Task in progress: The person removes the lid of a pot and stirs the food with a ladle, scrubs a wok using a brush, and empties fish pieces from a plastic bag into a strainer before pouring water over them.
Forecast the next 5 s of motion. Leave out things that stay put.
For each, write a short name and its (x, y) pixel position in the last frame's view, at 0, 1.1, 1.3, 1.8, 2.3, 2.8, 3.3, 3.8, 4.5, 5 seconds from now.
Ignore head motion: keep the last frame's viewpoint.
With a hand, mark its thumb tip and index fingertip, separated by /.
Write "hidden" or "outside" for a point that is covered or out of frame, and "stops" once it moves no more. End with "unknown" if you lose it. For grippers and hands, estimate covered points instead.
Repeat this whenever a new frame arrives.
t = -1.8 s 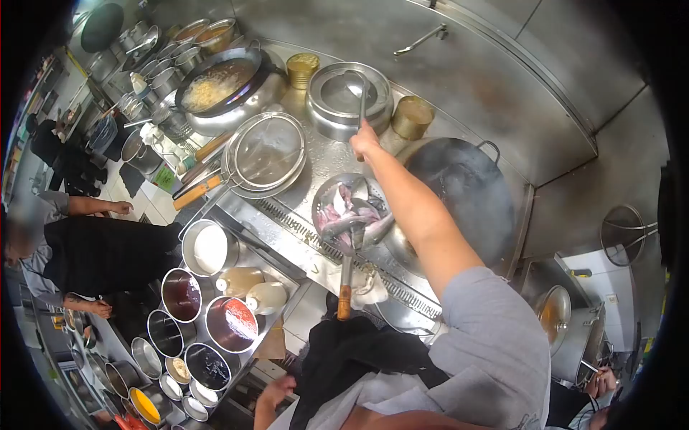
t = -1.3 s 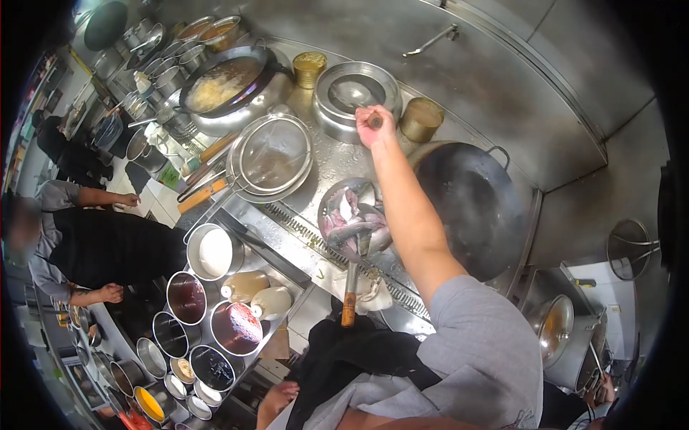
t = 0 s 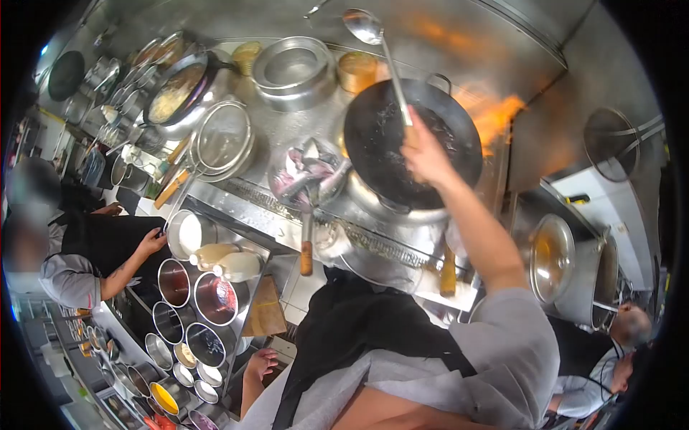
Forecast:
long steel ladle with wooden handle: (390, 67) (303, 71) (335, 71) (452, 161) (496, 229) (486, 254) (471, 251) (466, 260) stops
crumpled clear plastic bag: (455, 239) (455, 239) (455, 239) (455, 239) (455, 239) (469, 238) (483, 249) (469, 249) (420, 246) (422, 234)
left hand: (270, 362)/(274, 351) (275, 293)/(277, 288) (297, 251)/(305, 248) (311, 238)/(309, 235) (456, 263)/(466, 242) (463, 249)/(467, 237) (472, 245)/(476, 234) (459, 257)/(474, 240) (419, 249)/(423, 240) (427, 237)/(431, 225)
right hand: (405, 154)/(408, 113) (306, 69)/(308, 73) (353, 75)/(346, 78) (479, 210)/(477, 182) (484, 310)/(505, 287) (479, 329)/(499, 308) (460, 313)/(472, 298) (466, 257)/(473, 244) (417, 405)/(419, 404) (356, 398)/(361, 396)

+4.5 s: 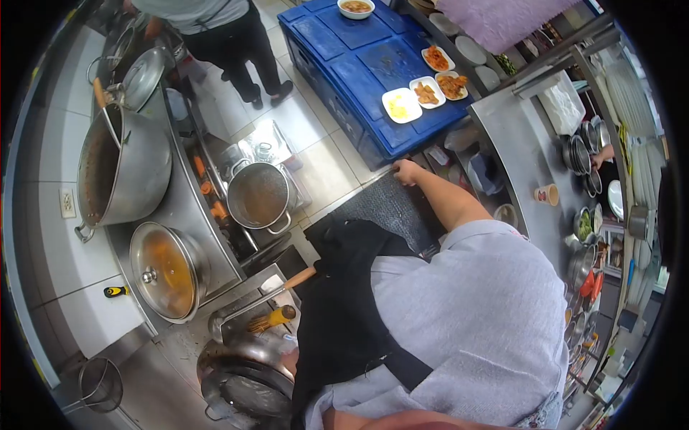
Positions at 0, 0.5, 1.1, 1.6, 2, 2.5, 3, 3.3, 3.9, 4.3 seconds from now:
crumpled clear plastic bag: (289, 346) (280, 348) (269, 369) (410, 205) (465, 200) hidden hidden hidden hidden hidden
left hand: (291, 351)/(283, 350) (279, 348)/(270, 350) (269, 372)/(266, 371) (408, 202)/(403, 199) (466, 199)/(462, 198) (400, 187)/(383, 183) (317, 283)/(305, 271) (274, 340)/(266, 328) (210, 293)/(210, 280) (224, 295)/(223, 285)
right hand: (393, 178)/(390, 170) (437, 246)/(432, 236) (466, 264)/(463, 256) (478, 268)/(476, 263) (475, 258)/(474, 252) (466, 247)/(464, 243) (433, 164)/(424, 159) (325, 129)/(293, 95) (228, 140)/(205, 117) (247, 114)/(234, 91)

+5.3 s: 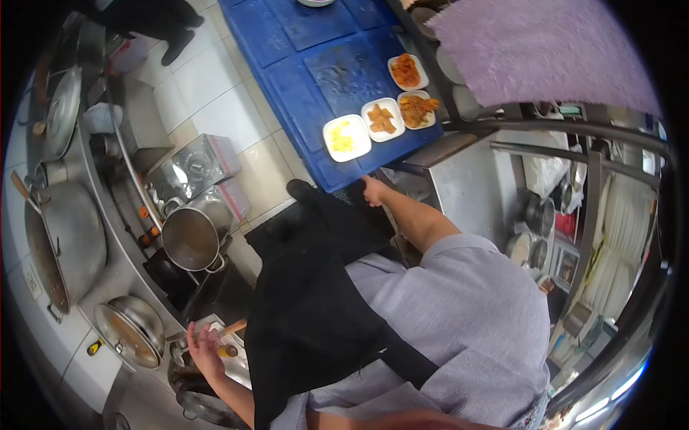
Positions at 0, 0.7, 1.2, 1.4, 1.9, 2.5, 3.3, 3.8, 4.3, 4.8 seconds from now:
long steel ladle with wooden handle: (215, 336) (215, 336) (202, 341) (199, 367) outside outside outside (221, 428) outside outside
left hand: (201, 332)/(192, 323) (303, 398)/(293, 397) (321, 417)/(311, 418) (326, 426)/(320, 427) (311, 421)/(303, 422) (333, 416)/(326, 416) (309, 428)/(301, 429) outside (310, 429)/outside (324, 422)/(314, 425)
right hand: (368, 194)/(361, 177) (254, 237)/(242, 233) (243, 345)/(233, 336) (241, 374)/(233, 372) outside outside outside outside outside outside

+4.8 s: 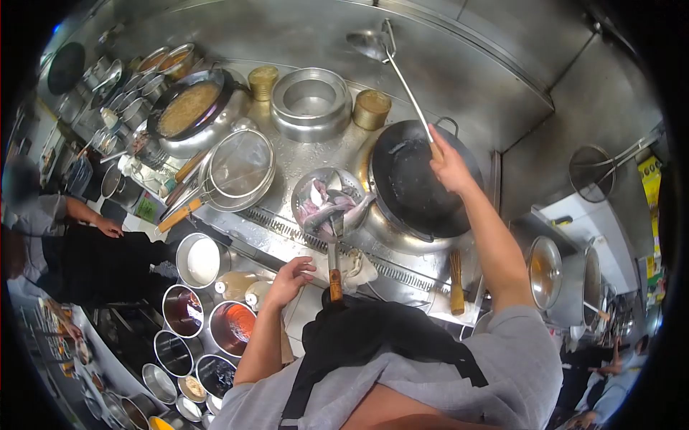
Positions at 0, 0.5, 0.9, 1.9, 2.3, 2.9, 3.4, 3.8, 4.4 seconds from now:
long steel ladle with wooden handle: (404, 86) (466, 112) (422, 108) (471, 290) (462, 297) stops
white cloth towel: (398, 293) (398, 293) (398, 293) (398, 293) (398, 293) (377, 327) (423, 353) (423, 363) hidden
steel swivel faucet spout: (388, 41) (394, 45) (374, 44) (367, 36) stops
left hand: (305, 282)/(313, 259) (324, 272)/(339, 253) (336, 264)/(353, 247) (349, 336)/(348, 331) (362, 303)/(352, 294) (333, 351)/(333, 340) (387, 355)/(380, 350) (380, 355)/(372, 346) (460, 369)/(459, 364)
right hand: (433, 161)/(430, 122) (474, 197)/(481, 159) (440, 189)/(445, 150) (454, 349)/(469, 330) (458, 380)/(465, 370) (433, 409)/(437, 401) outside/(444, 424) outside/(437, 428) (459, 423)/(458, 418)

